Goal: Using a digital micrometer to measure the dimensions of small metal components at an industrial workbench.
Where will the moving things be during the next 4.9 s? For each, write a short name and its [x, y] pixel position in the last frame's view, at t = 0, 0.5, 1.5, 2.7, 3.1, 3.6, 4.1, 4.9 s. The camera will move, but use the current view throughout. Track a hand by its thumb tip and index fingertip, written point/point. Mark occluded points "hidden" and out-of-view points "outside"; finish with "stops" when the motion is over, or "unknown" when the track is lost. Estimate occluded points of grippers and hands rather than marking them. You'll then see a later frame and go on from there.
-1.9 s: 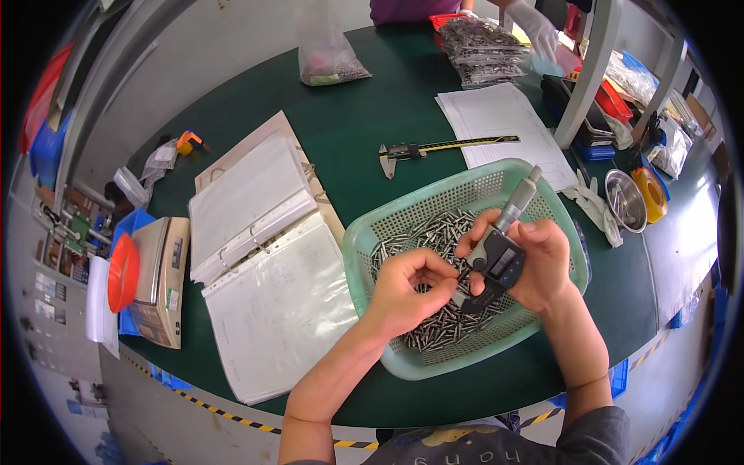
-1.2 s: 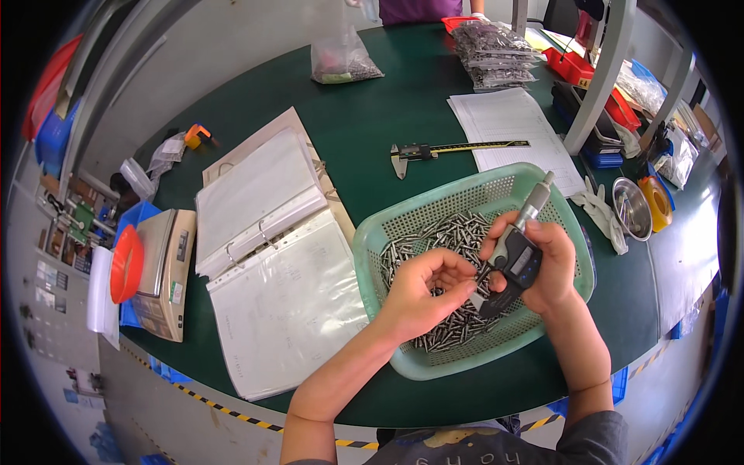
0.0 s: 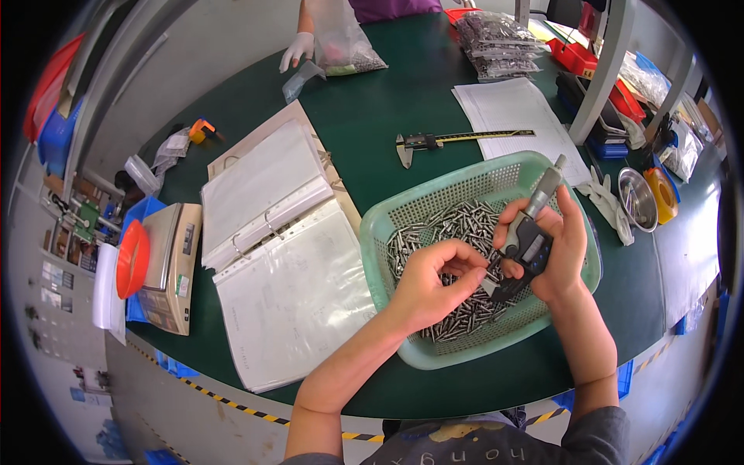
digital micrometer: [529, 237] [526, 235] [524, 234] [526, 235] [523, 234] [548, 223] [545, 224] [521, 234]
right hand: [565, 184]/[508, 215] [558, 182]/[505, 213] [552, 182]/[501, 213] [555, 178]/[503, 212] [550, 179]/[501, 212] [568, 180]/[531, 196] [565, 184]/[527, 194] [553, 176]/[496, 218]

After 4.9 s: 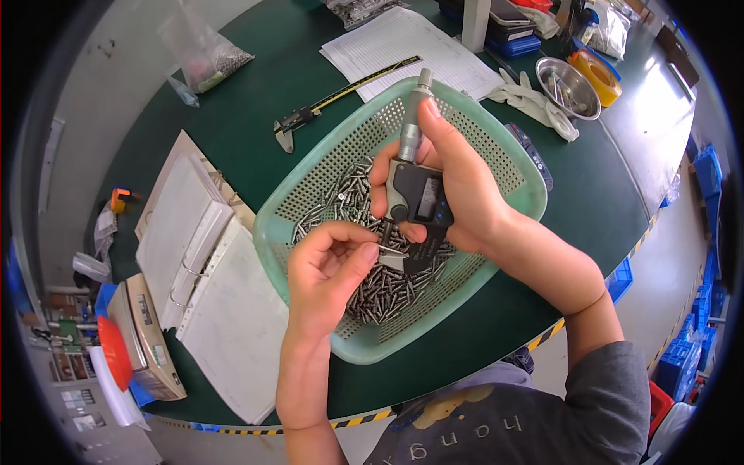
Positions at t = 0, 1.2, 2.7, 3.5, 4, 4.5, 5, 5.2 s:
left hand: [373, 249]/[368, 235] [335, 272]/[332, 269] [373, 258]/[368, 253] [376, 266]/[375, 252] [334, 267]/[333, 255] [323, 251]/[323, 246] [367, 246]/[363, 241] [367, 249]/[365, 241]

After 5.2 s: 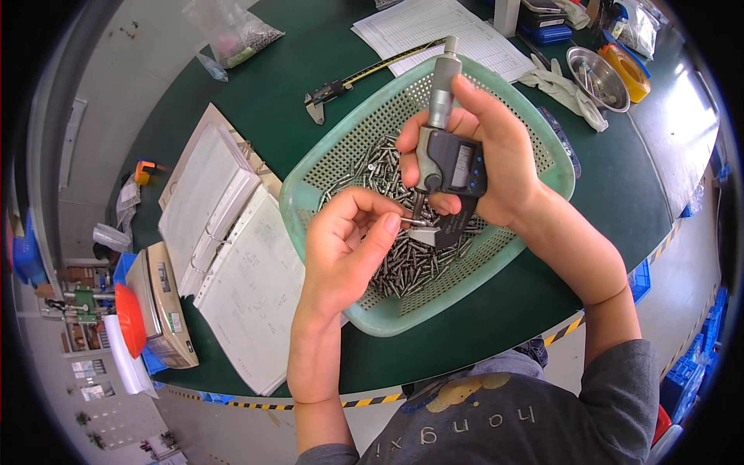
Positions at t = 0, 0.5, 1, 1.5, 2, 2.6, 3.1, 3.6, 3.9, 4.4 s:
small metal pin: hidden hidden hidden hidden [388, 210] [411, 214] [417, 219] stops
left hand: [397, 218]/[395, 210] [402, 225]/[398, 220] [406, 227]/[402, 214] [336, 214]/[333, 199] [383, 220]/[382, 211] [397, 219]/[399, 201] [399, 221]/[401, 202] [401, 219]/[400, 208] stops

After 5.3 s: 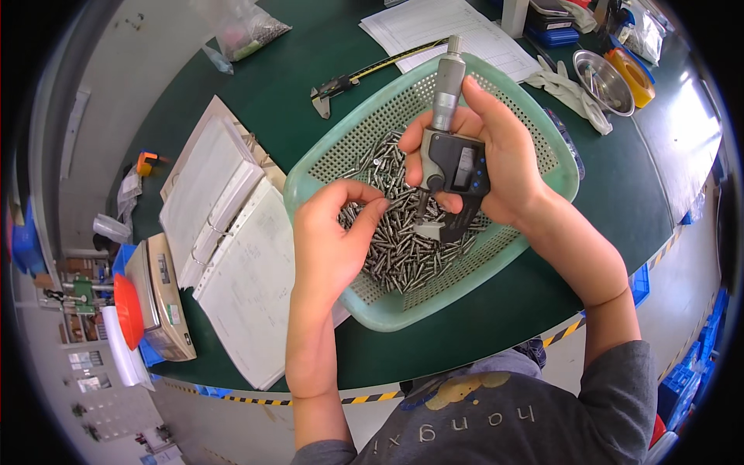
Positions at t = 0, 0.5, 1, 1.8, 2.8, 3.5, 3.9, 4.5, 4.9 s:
small metal pin: [389, 201] [423, 217] [420, 217] hidden hidden hidden hidden hidden hidden
left hand: [383, 207]/[376, 204] [411, 215]/[404, 201] [408, 215]/[405, 207] [371, 206]/[370, 191] [410, 203]/[406, 195] [409, 211]/[406, 196] [407, 210]/[403, 202] [408, 216]/[406, 199] [336, 210]/[337, 196]
right hand: [473, 75]/[411, 139] [474, 76]/[414, 138] [471, 71]/[410, 137] [469, 69]/[414, 139] [480, 77]/[420, 135] [488, 68]/[427, 126] [476, 70]/[417, 133] [475, 68]/[419, 132] [485, 68]/[421, 131]

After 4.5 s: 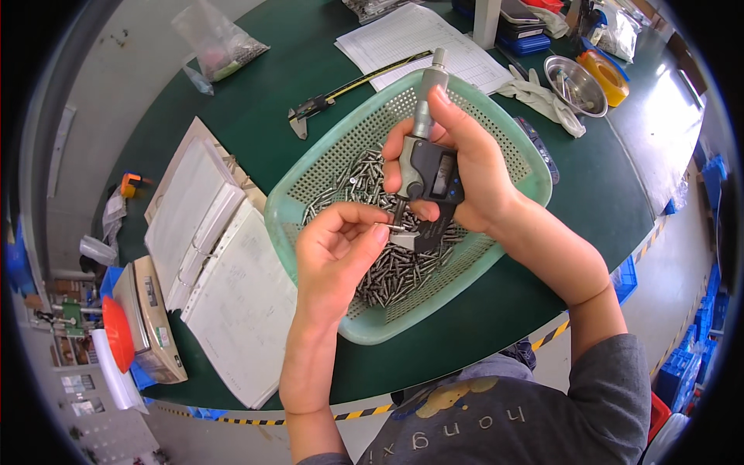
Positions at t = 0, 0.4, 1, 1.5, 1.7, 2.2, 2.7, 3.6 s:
left hand: [382, 232]/[379, 215] [314, 229]/[314, 216] [342, 242]/[341, 235] [348, 241]/[343, 240] [340, 243]/[335, 233] [344, 238]/[342, 234] [382, 223]/[391, 222] [387, 234]/[386, 227]
right hand: [439, 85]/[388, 150] [450, 83]/[390, 149] [440, 92]/[386, 154] [439, 95]/[386, 159] [438, 94]/[384, 157] [436, 97]/[383, 161] [446, 93]/[386, 150] [435, 89]/[376, 159]

